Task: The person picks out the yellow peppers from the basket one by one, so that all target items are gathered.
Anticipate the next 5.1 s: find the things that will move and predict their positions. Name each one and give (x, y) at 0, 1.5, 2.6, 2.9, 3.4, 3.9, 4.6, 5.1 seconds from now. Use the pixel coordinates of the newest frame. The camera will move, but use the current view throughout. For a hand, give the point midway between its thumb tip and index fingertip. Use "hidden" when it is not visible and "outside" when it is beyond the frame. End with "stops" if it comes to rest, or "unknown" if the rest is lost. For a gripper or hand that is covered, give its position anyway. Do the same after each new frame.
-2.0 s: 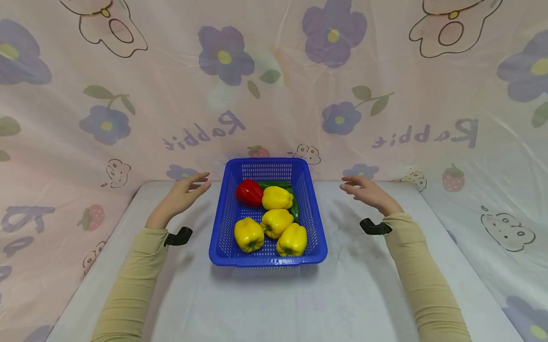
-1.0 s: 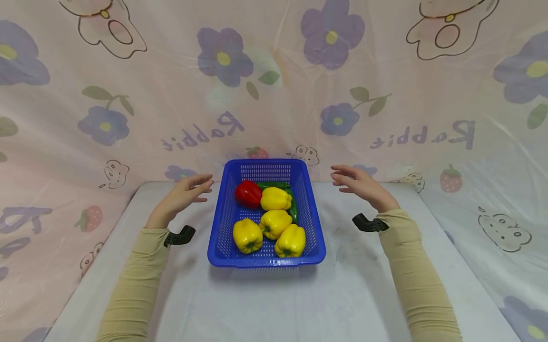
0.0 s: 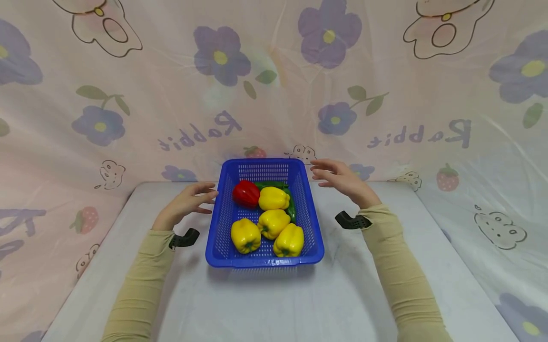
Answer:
right hand: (314, 166) (287, 179) (277, 182) (277, 182) (274, 184) (273, 187) stops

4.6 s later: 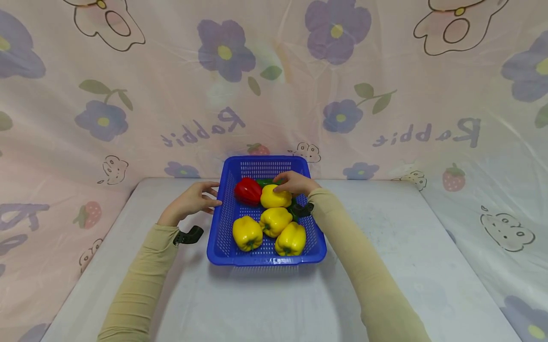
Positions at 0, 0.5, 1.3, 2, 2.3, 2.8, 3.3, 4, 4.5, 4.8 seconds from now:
yellow bell pepper: (276, 197) (276, 197) (276, 197) (278, 197) (278, 196) (278, 195) (277, 192) (282, 188) (287, 180) (292, 177)
right hand: (275, 187) (275, 189) (277, 190) (277, 189) (277, 190) (278, 188) (277, 185) (284, 180) (291, 173) (297, 170)

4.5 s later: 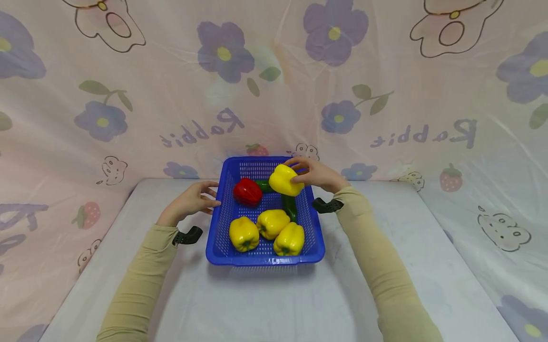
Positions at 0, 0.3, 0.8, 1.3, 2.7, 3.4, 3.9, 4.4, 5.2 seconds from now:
yellow bell pepper: (286, 181) (290, 177) (301, 172) (316, 169) (326, 178) (325, 183) stops
right hand: (289, 174) (296, 170) (307, 164) (323, 163) (337, 174) (336, 178) stops

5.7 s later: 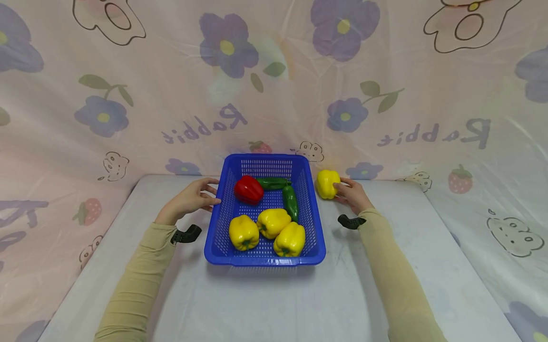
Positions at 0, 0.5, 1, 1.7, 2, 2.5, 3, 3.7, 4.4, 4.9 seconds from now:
right hand: (341, 182) (345, 179) (353, 170) (343, 160) (335, 160) (320, 163) (302, 175) (286, 192) (278, 203) (272, 213)

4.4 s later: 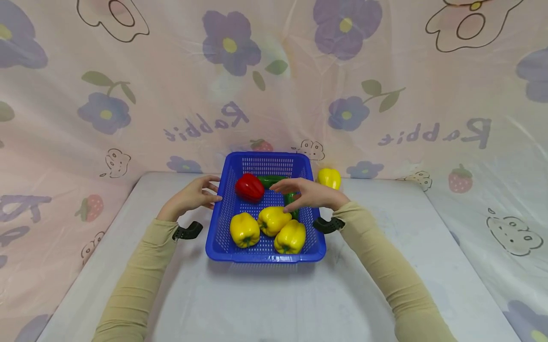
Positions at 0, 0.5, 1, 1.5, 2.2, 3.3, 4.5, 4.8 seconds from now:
right hand: (279, 201) (273, 211) (271, 215) (270, 216) (270, 220) (269, 221) (272, 215) (273, 213)

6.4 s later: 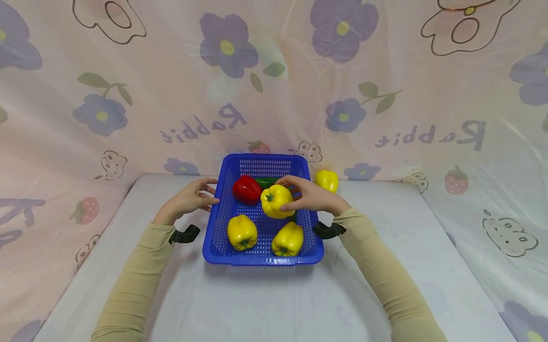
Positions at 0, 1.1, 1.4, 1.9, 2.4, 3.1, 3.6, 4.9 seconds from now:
yellow bell pepper: (277, 201) (296, 193) (302, 189) (314, 184) (326, 182) (345, 185) (350, 187) (353, 197)
right hand: (279, 198) (301, 187) (308, 182) (321, 178) (334, 175) (353, 178) (360, 180) (364, 189)

